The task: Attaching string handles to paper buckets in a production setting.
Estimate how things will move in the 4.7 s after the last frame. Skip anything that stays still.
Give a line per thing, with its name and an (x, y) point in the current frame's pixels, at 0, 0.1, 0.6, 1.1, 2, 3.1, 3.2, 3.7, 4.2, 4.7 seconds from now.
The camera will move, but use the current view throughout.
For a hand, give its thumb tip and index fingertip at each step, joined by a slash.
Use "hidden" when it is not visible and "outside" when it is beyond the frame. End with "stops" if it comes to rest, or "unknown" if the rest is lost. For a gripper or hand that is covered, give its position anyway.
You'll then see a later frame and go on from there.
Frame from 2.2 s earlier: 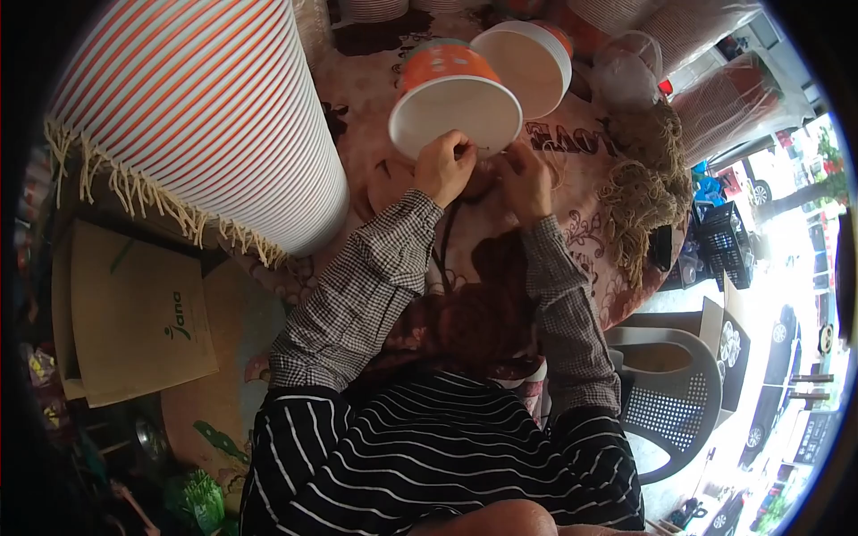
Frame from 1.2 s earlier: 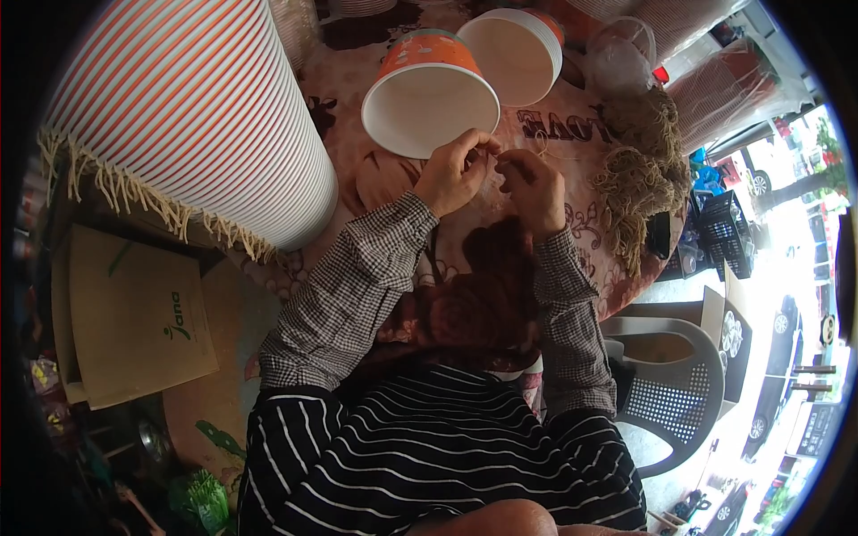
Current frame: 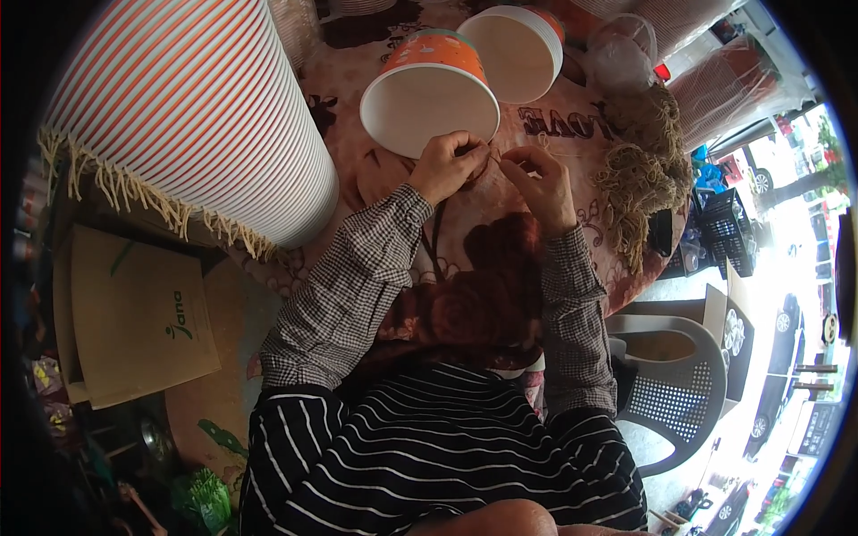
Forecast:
right hand: (508, 164)/(509, 157) (504, 167)/(505, 160) (529, 149)/(530, 148) (502, 166)/(502, 159) (499, 164)/(503, 159) (498, 163)/(495, 158) (498, 164)/(495, 158) (496, 162)/(497, 151) (509, 155)/(505, 153) (504, 160)/(502, 157)

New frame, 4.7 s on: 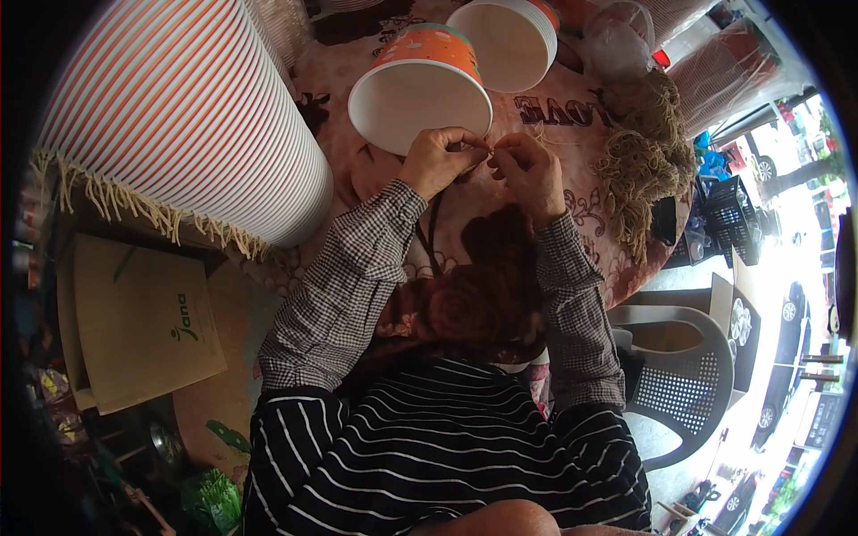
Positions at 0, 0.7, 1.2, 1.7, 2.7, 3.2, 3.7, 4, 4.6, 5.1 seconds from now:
orange printed paper bucket: (421, 90) (430, 92) (436, 93) (435, 91) (421, 86) (411, 80) (468, 81) (504, 77) (512, 78) (510, 74)
left hand: (486, 152)/(485, 148) (479, 159)/(474, 155) (483, 167)/(483, 157) (482, 157)/(486, 158) (481, 141)/(482, 143) (476, 139)/(474, 138) (498, 158)/(492, 158) (492, 154)/(484, 152) (494, 149)/(499, 151) (480, 134)/(487, 133)
right hand: (500, 151)/(498, 147) (507, 153)/(509, 153) (502, 154)/(502, 157) (492, 162)/(493, 158) (514, 216)/(517, 217) (503, 149)/(500, 137) (500, 154)/(498, 149) (508, 149)/(504, 152) (531, 135)/(514, 143) (501, 149)/(493, 155)

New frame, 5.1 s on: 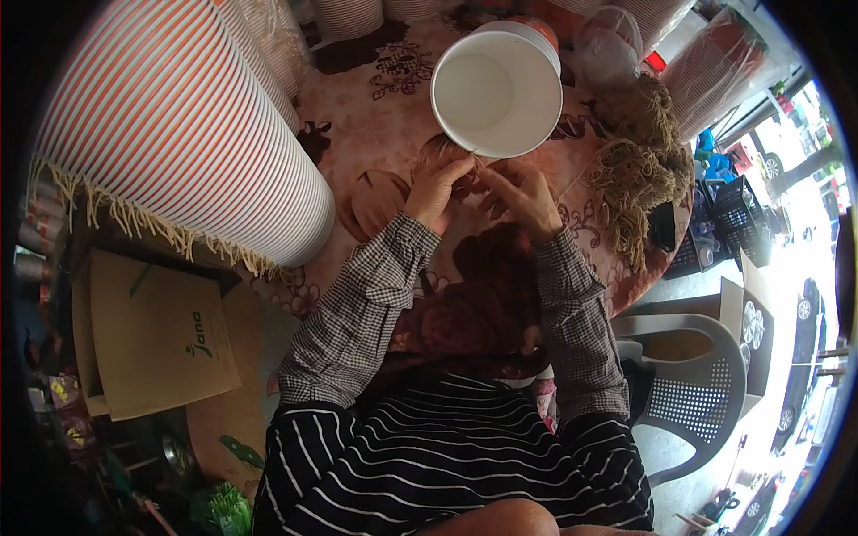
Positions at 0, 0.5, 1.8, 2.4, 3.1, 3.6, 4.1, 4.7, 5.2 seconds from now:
orange printed paper bucket: (496, 94) (502, 100) (502, 115) (469, 118) (452, 118) (458, 117) (480, 122) stops
piece of beige twine: (477, 162) (480, 166) (454, 176) (423, 176) (451, 176) (429, 174) (458, 191) (472, 163) (483, 167)
left hand: (470, 155)/(478, 153) (476, 159)/(485, 167) (457, 151)/(446, 155) (407, 123)/(400, 114) (411, 128)/(407, 121) (458, 149)/(477, 188) (462, 164)/(473, 177) (469, 166)/(476, 169) (484, 181)/(484, 182)
right hand: (491, 168)/(486, 174) (475, 195)/(474, 196) (463, 220)/(460, 216) (513, 162)/(533, 145) (503, 165)/(510, 173) (462, 207)/(474, 208) (444, 236)/(457, 232) (490, 179)/(483, 177) (494, 176)/(490, 174)

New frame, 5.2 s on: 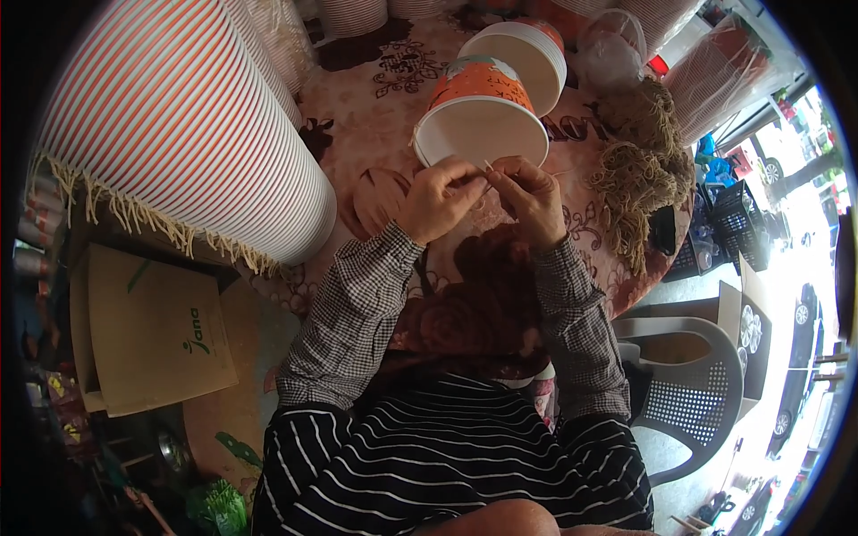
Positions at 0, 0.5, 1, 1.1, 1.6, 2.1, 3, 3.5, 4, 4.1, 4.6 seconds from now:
orange printed paper bucket: (480, 119) (480, 120) (480, 120) (480, 118) (480, 117) (482, 120) (428, 108) (442, 107) stops
piece of beige twine: (485, 167) (470, 188) (473, 196) (474, 195) (481, 183) (518, 189) (431, 165) (442, 164) (441, 168) (441, 167) (455, 179)
left hand: (487, 182)/(486, 182) (475, 165)/(463, 170) (475, 170)/(466, 174) (475, 172)/(467, 173) (479, 176)/(476, 172) (501, 183)/(501, 180) (460, 167)/(455, 149) (455, 167)/(452, 144) (454, 172)/(453, 149) (455, 172)/(454, 149) (461, 177)/(462, 162)
right hand: (496, 176)/(492, 174) (485, 183)/(483, 184) (483, 184)/(483, 183) (485, 184)/(487, 181) (497, 195)/(497, 189) (572, 151)/(566, 149) (485, 173)/(477, 175) (477, 177)/(468, 174) stops

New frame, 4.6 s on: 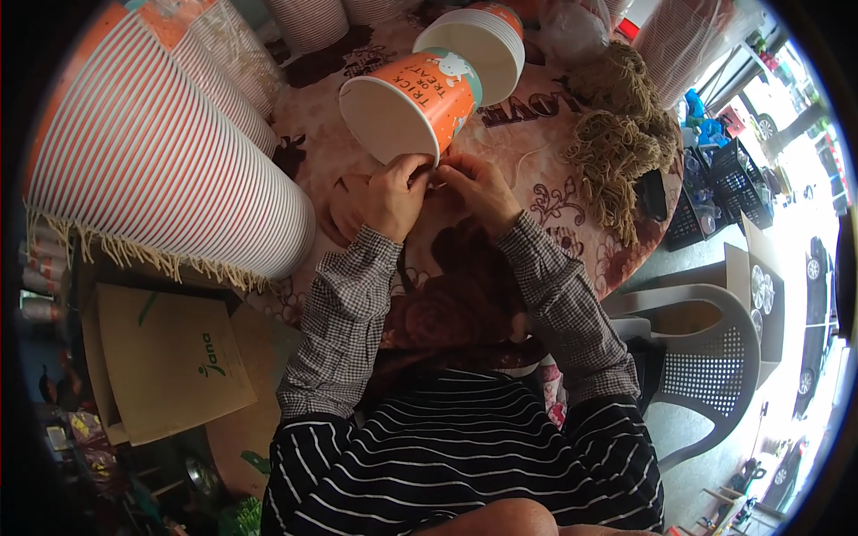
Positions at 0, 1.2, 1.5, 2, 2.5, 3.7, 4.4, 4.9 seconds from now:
orange printed paper bucket: (409, 109) (479, 127) (471, 126) (488, 128) (491, 129) (490, 128) (414, 126) (416, 124)
piece of beige twine: (426, 174) (495, 156) (484, 154) (505, 163) (506, 163) (509, 171) (413, 184) (419, 176)
left hand: (433, 171)/(431, 156) (431, 170)/(430, 157) (426, 169)/(423, 155) (438, 177)/(440, 163) (441, 173)/(437, 151) (460, 164)/(481, 147) (444, 187)/(444, 182) (447, 184)/(450, 172)
right hand: (444, 168)/(440, 169) (447, 179)/(442, 165) (445, 183)/(442, 171) (445, 181)/(441, 158) (442, 178)/(443, 162) (439, 192)/(433, 187) (457, 177)/(454, 190) (471, 157)/(463, 154)

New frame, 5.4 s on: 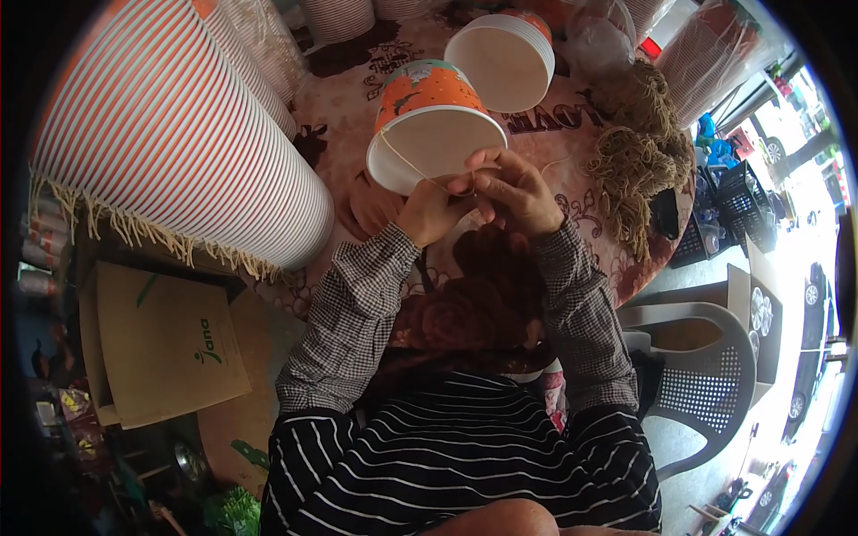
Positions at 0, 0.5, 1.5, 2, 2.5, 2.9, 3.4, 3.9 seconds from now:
orange printed paper bucket: (434, 129) (421, 128) (410, 131) (468, 119) (479, 124) (511, 135) (500, 129) (516, 133)
piece of beige twine: (424, 176) (422, 166) (412, 166) (494, 147) (472, 165) (490, 177) stops
left hand: (482, 195)/(487, 184) (457, 168)/(464, 167) (467, 195)/(471, 188) (465, 184)/(462, 179) (461, 176)/(459, 169) (464, 179)/(464, 173) (460, 181)/(459, 174) (467, 189)/(468, 182)
right hand: (485, 178)/(475, 168) (486, 172)/(485, 160) (476, 182)/(477, 174) (515, 169)/(517, 179) (504, 178)/(500, 160) (506, 172)/(498, 166) (482, 184)/(481, 169) (499, 172)/(501, 163)

